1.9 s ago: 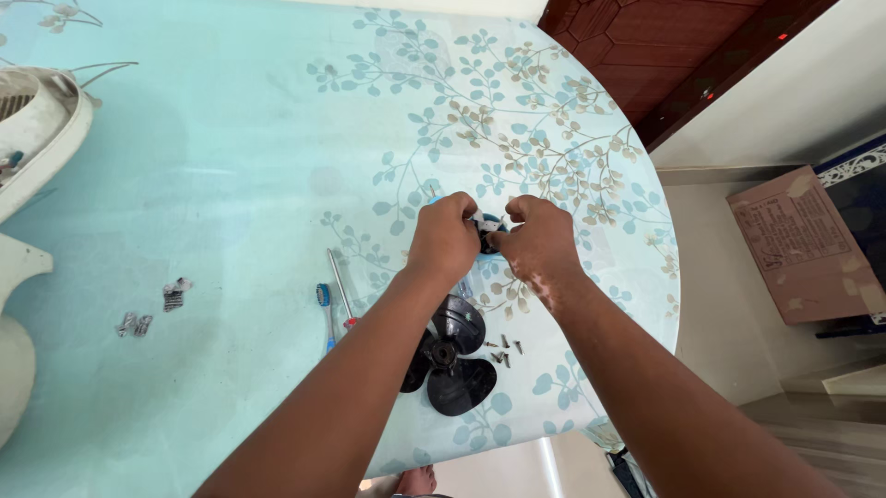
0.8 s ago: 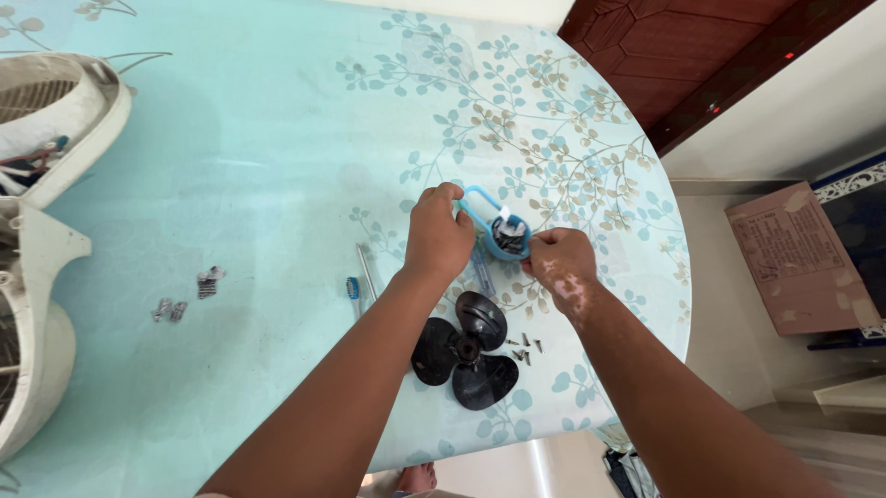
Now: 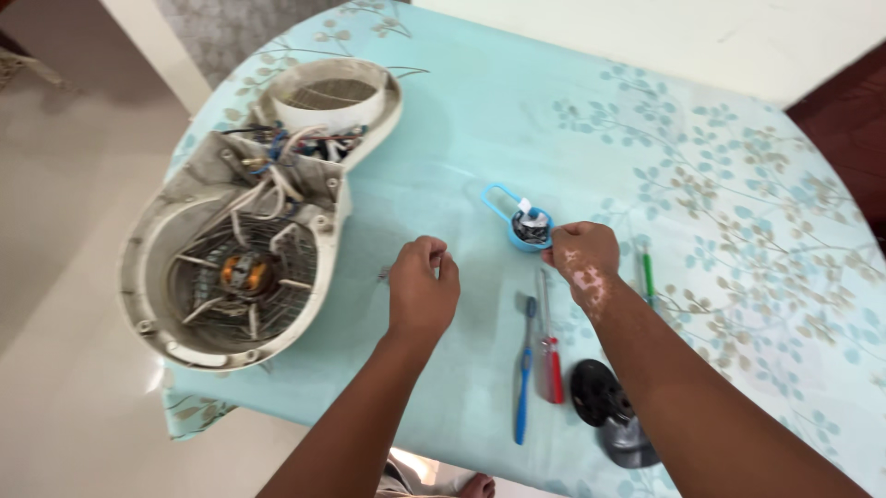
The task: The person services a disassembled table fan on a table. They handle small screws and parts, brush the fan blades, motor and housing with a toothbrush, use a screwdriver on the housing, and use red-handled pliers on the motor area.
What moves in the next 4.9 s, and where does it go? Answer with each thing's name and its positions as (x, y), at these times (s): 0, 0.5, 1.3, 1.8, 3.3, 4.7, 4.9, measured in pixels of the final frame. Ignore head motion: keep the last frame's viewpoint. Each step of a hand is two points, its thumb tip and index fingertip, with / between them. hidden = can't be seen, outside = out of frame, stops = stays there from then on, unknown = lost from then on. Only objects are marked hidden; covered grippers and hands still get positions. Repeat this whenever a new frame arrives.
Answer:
small blue plastic scoop cup: (529, 230) (496, 214) (529, 217) stops
bunch of small metal screws: (383, 277) hidden hidden (405, 263) (426, 266) hidden hidden
left hand: (449, 256)/(442, 247) (410, 282)/(395, 261) (401, 286)/(403, 272) (417, 272)/(416, 254) (432, 278)/(425, 262) (483, 212)/(483, 214) (508, 217)/(509, 217)
right hand: (554, 232)/(548, 237) (521, 220)/(530, 213) (440, 273)/(441, 242) (431, 267)/(436, 248) (529, 221)/(538, 211) (548, 344)/(559, 341) (554, 364)/(563, 359)

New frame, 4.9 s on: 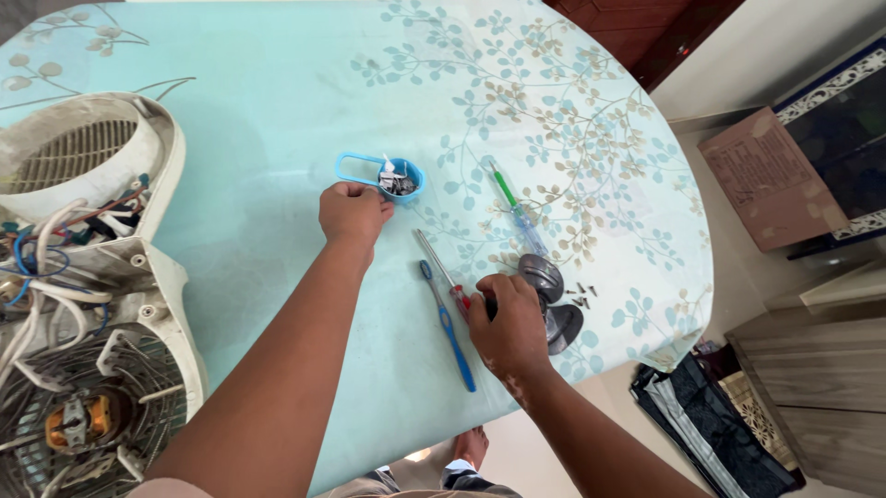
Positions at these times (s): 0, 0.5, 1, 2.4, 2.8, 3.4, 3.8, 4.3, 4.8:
blue toothbrush: (447, 325) (447, 325) (451, 336) (183, 355) (213, 352) (420, 318) (408, 310) (336, 341) (343, 355)
white fan housing with motor: (83, 315) (83, 315) (83, 315) (113, 327) (142, 316) (318, 302) (322, 302) (330, 292) (332, 291)
left hand: (373, 190)/(374, 190) (382, 214)/(379, 222) (384, 239)/(382, 248) (18, 261)/outside (61, 277)/(64, 282) (251, 262)/(252, 272) (263, 267)/(254, 273) (259, 275)/(266, 273) (260, 275)/(270, 273)
right hand: (476, 299)/(480, 290) (442, 334)/(454, 314) (444, 332)/(453, 325) (235, 319)/(269, 340) (276, 313)/(302, 332) (432, 290)/(448, 310) (434, 280)/(433, 279) (375, 296)/(385, 302) (383, 300)/(400, 313)

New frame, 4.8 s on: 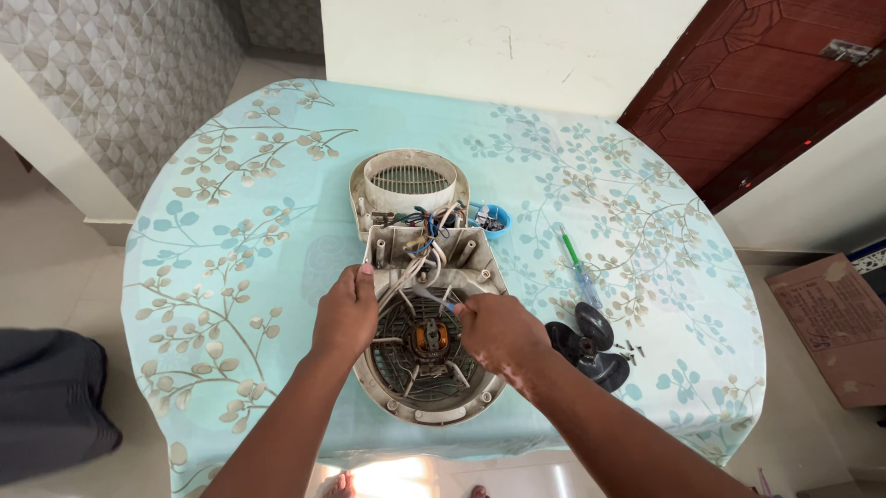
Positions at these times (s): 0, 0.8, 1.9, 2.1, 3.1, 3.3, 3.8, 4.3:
blue toothbrush: (447, 304) (430, 274) (408, 280) (414, 281) (419, 278) (419, 285) (446, 288) (475, 323)
left hand: (366, 267)/(367, 272) (369, 267)/(370, 274) (361, 278)/(375, 297) (361, 278)/(375, 295) (352, 292)/(365, 296) (339, 302)/(377, 311) (354, 310)/(374, 313) (347, 309)/(370, 316)
right hand: (459, 306)/(467, 324) (441, 276)/(448, 295) (421, 283)/(419, 287) (427, 288)/(425, 294) (430, 289)/(434, 298) (427, 295)/(430, 300) (458, 297)/(461, 302) (489, 332)/(498, 337)

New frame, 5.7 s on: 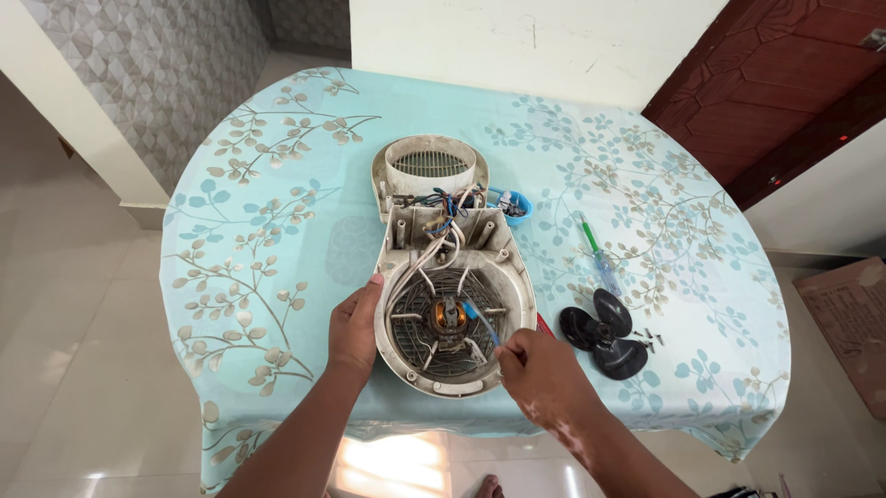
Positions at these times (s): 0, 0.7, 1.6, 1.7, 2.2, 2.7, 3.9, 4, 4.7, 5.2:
blue toothbrush: (490, 332) (494, 339) (479, 315) (479, 314) (457, 290) (446, 298) (442, 301) (444, 305) (478, 318) (479, 312)
right hand: (496, 351)/(510, 371) (496, 354)/(510, 381) (483, 330)/(494, 354) (485, 332)/(496, 356) (450, 333)/(453, 305) (450, 328)/(451, 295) (442, 308)/(465, 314) (437, 313)/(470, 324) (491, 319)/(504, 338) (492, 315)/(501, 329)

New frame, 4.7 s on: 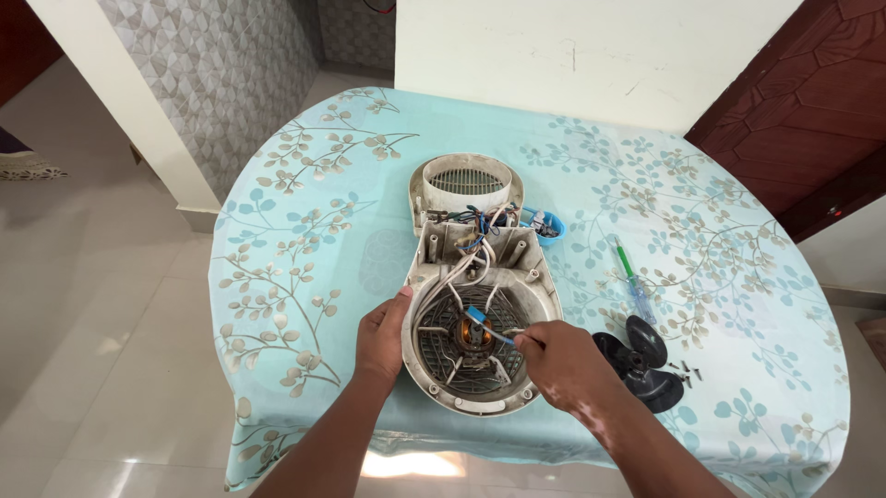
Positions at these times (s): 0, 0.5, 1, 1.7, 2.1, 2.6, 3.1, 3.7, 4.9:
blue toothbrush: (503, 338) (504, 332) (510, 337) (499, 330) (503, 336) (499, 336) (495, 332) (509, 341) (532, 331)
right hand: (516, 340)/(529, 360) (517, 336)/(526, 351) (518, 352)/(526, 349) (512, 353)/(498, 322) (515, 366)/(510, 336) (511, 365)/(505, 334) (506, 357)/(494, 334) (515, 365)/(513, 342) (549, 346)/(549, 362)

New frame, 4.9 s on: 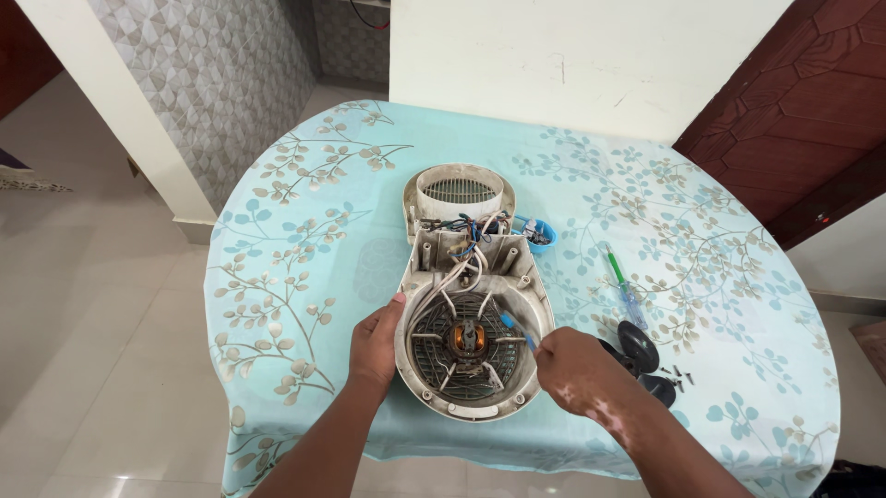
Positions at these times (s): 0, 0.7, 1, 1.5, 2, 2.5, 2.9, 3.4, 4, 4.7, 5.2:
blue toothbrush: (526, 338) (512, 321) (521, 335) (507, 334) (520, 351) (522, 348) (544, 362) (535, 349) (542, 357) (539, 382) (529, 381)
right hand: (543, 352)/(543, 368) (521, 338)/(524, 368) (530, 351)/(540, 381) (515, 343)/(530, 360) (529, 362)/(544, 378) (530, 358)/(546, 378) (558, 377)/(579, 404) (546, 361)/(558, 381) (551, 369)/(570, 396) (551, 390)/(567, 412) (541, 393)/(545, 418)

